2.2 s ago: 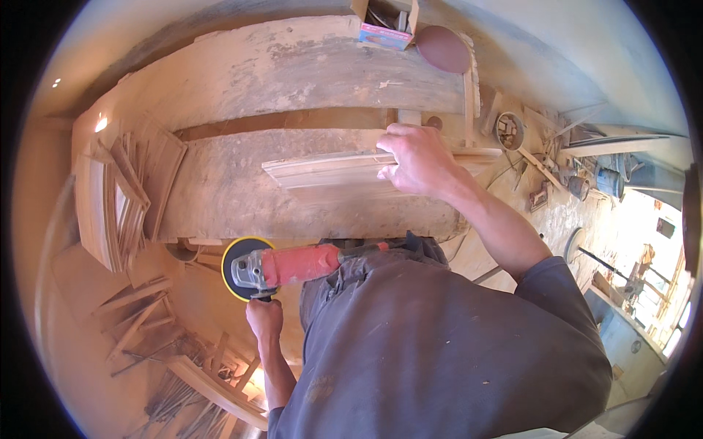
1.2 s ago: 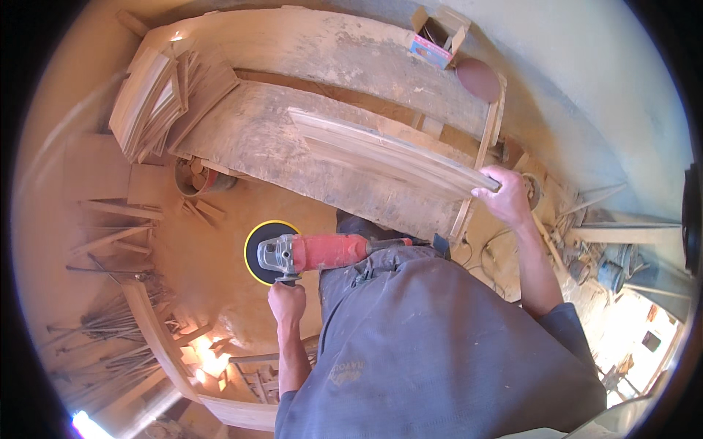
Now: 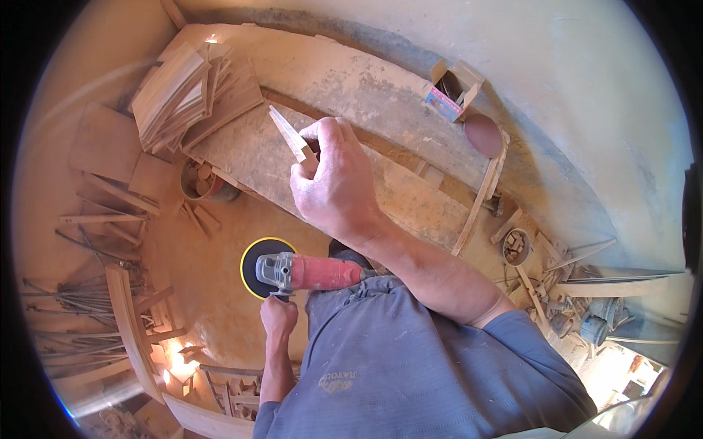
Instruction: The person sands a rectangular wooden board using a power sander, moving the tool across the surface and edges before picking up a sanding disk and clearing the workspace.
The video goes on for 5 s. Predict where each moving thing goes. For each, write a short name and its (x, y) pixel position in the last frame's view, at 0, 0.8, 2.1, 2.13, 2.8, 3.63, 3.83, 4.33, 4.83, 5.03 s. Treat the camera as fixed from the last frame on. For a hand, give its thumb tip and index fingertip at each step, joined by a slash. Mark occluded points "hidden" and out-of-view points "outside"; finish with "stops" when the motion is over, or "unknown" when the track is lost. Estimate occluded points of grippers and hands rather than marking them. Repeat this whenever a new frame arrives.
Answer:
rectangular wooden board: (297, 148) (393, 173) (397, 193) (397, 193) (420, 197) stops
red power sander with yellow-rimmed pad: (301, 272) (297, 269) (275, 272) (274, 272) (266, 264) (315, 236) (368, 230) (407, 235) (419, 234) (386, 216)
left hand: (285, 304)/(283, 304) (282, 301)/(280, 301) (260, 300)/(256, 302) (259, 300)/(256, 301) (249, 294)/(244, 294) (290, 248)/(284, 246) (345, 232)/(337, 230) (377, 223)/(373, 222) (385, 216)/(383, 215) (359, 204)/(355, 201)
right hand: (302, 162)/(307, 144) (450, 153)/(455, 143) (341, 234)/(340, 235) (336, 231)/(336, 230) (352, 220)/(343, 199) (347, 291)/(343, 276) (391, 289)/(391, 284) (411, 295)/(413, 291) (406, 294)/(409, 291) (389, 284)/(388, 281)

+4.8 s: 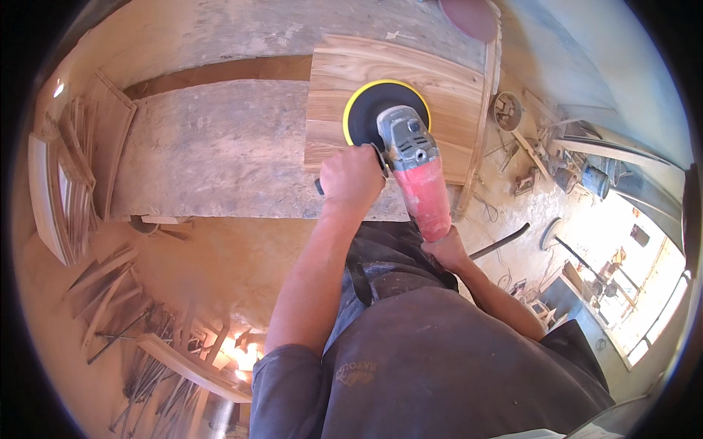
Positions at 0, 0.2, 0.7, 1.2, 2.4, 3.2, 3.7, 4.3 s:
red power sander with yellow-rimmed pad: (415, 167) (363, 157) (438, 185) (376, 194) (469, 202) (334, 163) (446, 171) (441, 152)
left hand: (365, 167)/(361, 163) (321, 165)/(313, 160) (410, 175)/(402, 168) (351, 200)/(342, 191) (445, 193)/(439, 188) (303, 172)/(292, 170) (415, 157)/(408, 151) (405, 144)/(397, 136)
right hand: (422, 243)/(423, 233) (399, 239)/(395, 231) (442, 255)/(438, 247) (419, 259)/(416, 249) (463, 264)/(461, 260) (391, 234)/(387, 225) (439, 247)/(438, 243) (436, 232)/(440, 236)

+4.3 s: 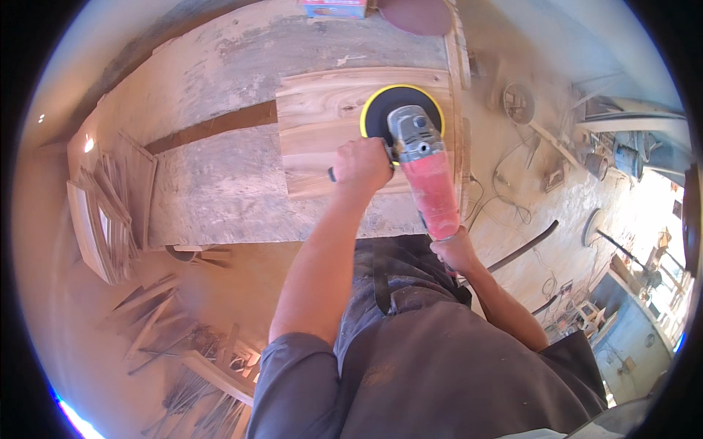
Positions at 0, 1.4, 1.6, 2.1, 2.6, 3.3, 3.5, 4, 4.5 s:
rectangular wooden board: (365, 130) (365, 130) (365, 130) (365, 130) (365, 130) (365, 130) (365, 130) (366, 129) (363, 174)
red power sander with yellow-rimmed pad: (423, 162) (378, 119) (423, 121) (431, 173) (421, 182) (333, 181) (296, 195) (261, 272) (268, 279)
left hand: (380, 162)/(374, 155) (334, 116)/(327, 112) (385, 110)/(378, 102) (397, 160)/(389, 153) (390, 179)/(384, 171) (304, 195)/(296, 188) (267, 218)/(260, 219) (255, 307)/(254, 304) (272, 316)/(273, 320)
right hand: (434, 242)/(439, 246) (390, 208)/(394, 212) (419, 214)/(423, 214) (439, 246)/(437, 238) (442, 254)/(439, 248) (392, 244)/(391, 238) (366, 250)/(365, 243) (360, 101)/(374, 66) (372, 139)/(378, 120)

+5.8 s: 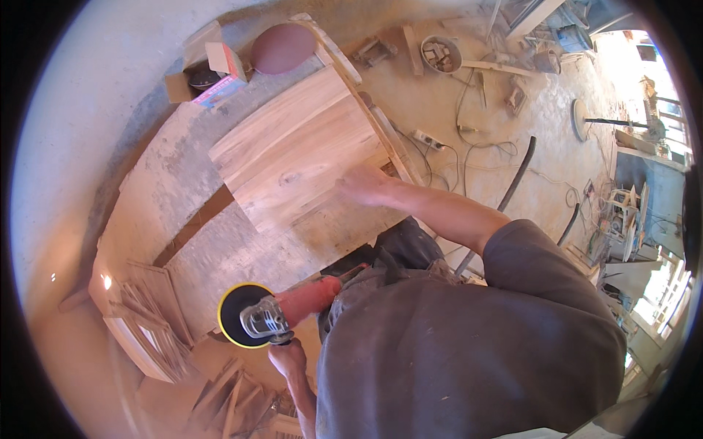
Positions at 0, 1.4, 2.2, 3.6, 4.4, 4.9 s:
red power sander with yellow-rimmed pad: (288, 307) (300, 193) (404, 125) (357, 141) (307, 161) (306, 163)
left hand: (291, 340)/(289, 335) (270, 216)/(267, 219) (364, 124)/(357, 125) (314, 146)/(310, 146) (279, 176)/(274, 179) (277, 178)/(272, 178)
right hand: (349, 198)/(347, 194) (360, 230)/(361, 222) (430, 198)/(434, 196) (393, 206)/(397, 195) (329, 96)/(333, 101) (297, 62)/(299, 69)

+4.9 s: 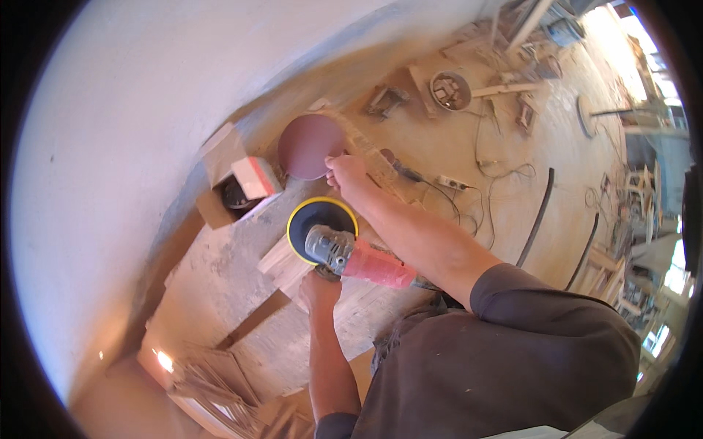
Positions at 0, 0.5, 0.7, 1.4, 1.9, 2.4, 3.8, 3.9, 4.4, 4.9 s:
red power sander with yellow-rimmed pad: (355, 258) (342, 258) (332, 253) (355, 268) stops
maroon sanding disk: (311, 147) (431, 141) (481, 92) (411, 98) (374, 165) (411, 154) (194, 332) (184, 330) stops
left hand: (332, 279)/(326, 278) (324, 280)/(318, 280) (315, 277)/(307, 279) (403, 330)/(385, 319) (522, 423)/(527, 425) (543, 416)/(542, 415) outside outside outside/(271, 434) outside
right hand: (325, 161)/(327, 166) (438, 159)/(433, 165) (477, 112)/(472, 118) (428, 110)/(416, 108) (417, 169)/(412, 171) (419, 164)/(410, 170) (201, 341)/(201, 331) (196, 339)/(198, 331) outside/(284, 438) outside

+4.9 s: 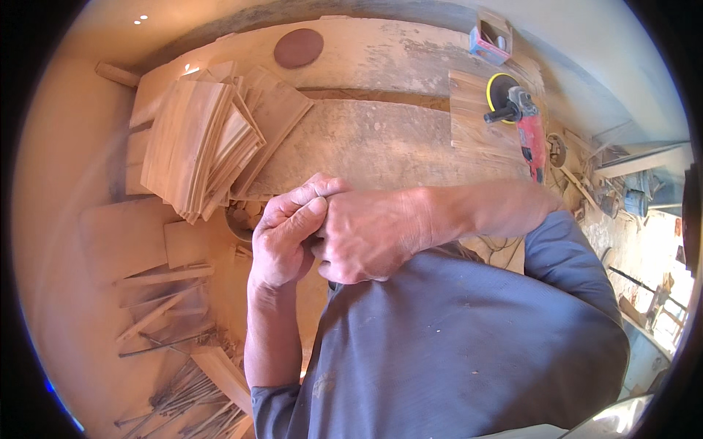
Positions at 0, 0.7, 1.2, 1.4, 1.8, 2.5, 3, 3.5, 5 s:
red power sander with yellow-rimmed pad: (527, 121) (527, 121) (527, 121) (527, 121) (527, 121) (527, 121) (530, 123) (515, 130) (541, 124)
left hand: (318, 201)/(343, 186) (388, 295)/(400, 286) (505, 270)/(508, 264) (516, 264)/(518, 259) (521, 219)/(519, 221) (556, 172)/(556, 174) (506, 129)/(506, 112) (486, 127)/(480, 127) (515, 120)/(510, 118)
right hand: (348, 267)/(355, 255) (387, 303)/(389, 301) (470, 289)/(470, 288) (483, 285)/(484, 284) (479, 249)/(481, 247) (528, 204)/(528, 204) (539, 183)/(541, 165) (521, 189)/(518, 183) (535, 189)/(536, 192)

